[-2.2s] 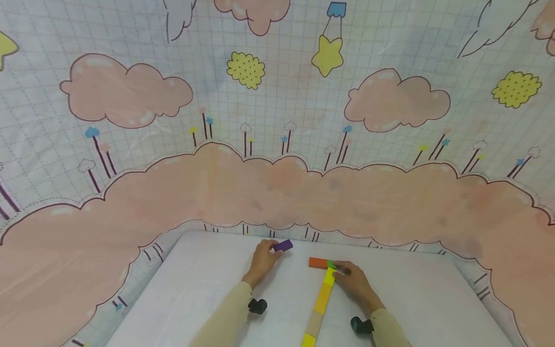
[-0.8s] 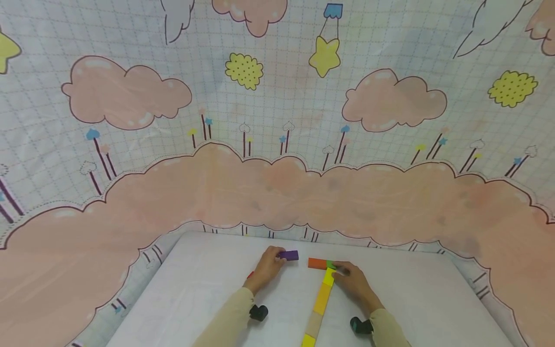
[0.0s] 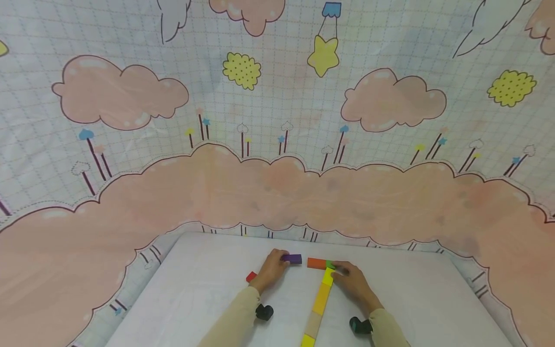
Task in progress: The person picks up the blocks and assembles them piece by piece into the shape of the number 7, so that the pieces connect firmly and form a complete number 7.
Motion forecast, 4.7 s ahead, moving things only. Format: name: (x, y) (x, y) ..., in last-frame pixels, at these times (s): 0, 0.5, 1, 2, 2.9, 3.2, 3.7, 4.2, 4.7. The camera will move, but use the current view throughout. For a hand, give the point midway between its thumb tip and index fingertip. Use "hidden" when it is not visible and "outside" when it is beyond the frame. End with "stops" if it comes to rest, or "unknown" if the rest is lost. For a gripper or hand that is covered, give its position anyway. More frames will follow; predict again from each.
left hand: (282, 258) (286, 259) (288, 259) (289, 260) (286, 260) (282, 260) (280, 259) (274, 262) (264, 263)

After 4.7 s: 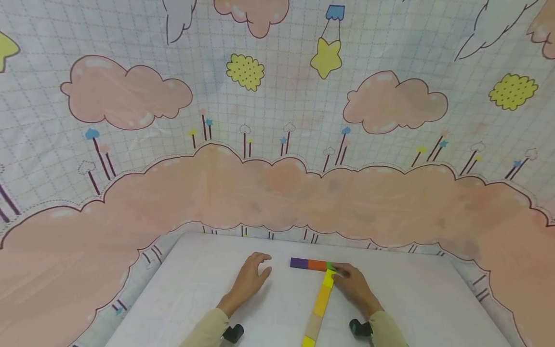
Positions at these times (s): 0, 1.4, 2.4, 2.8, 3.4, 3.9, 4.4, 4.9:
red cube block: hidden (254, 278) (254, 281) (252, 280) (257, 272) (265, 266) (270, 263) (273, 261)
left hand: (266, 263) (248, 274) (247, 280) (246, 279) (250, 271) (257, 265) (263, 262) (267, 260)

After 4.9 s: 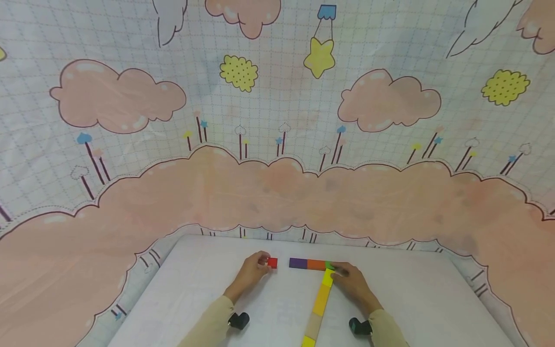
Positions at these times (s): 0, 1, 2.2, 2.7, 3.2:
red cube block: (272, 263) (280, 260) (285, 261) stops

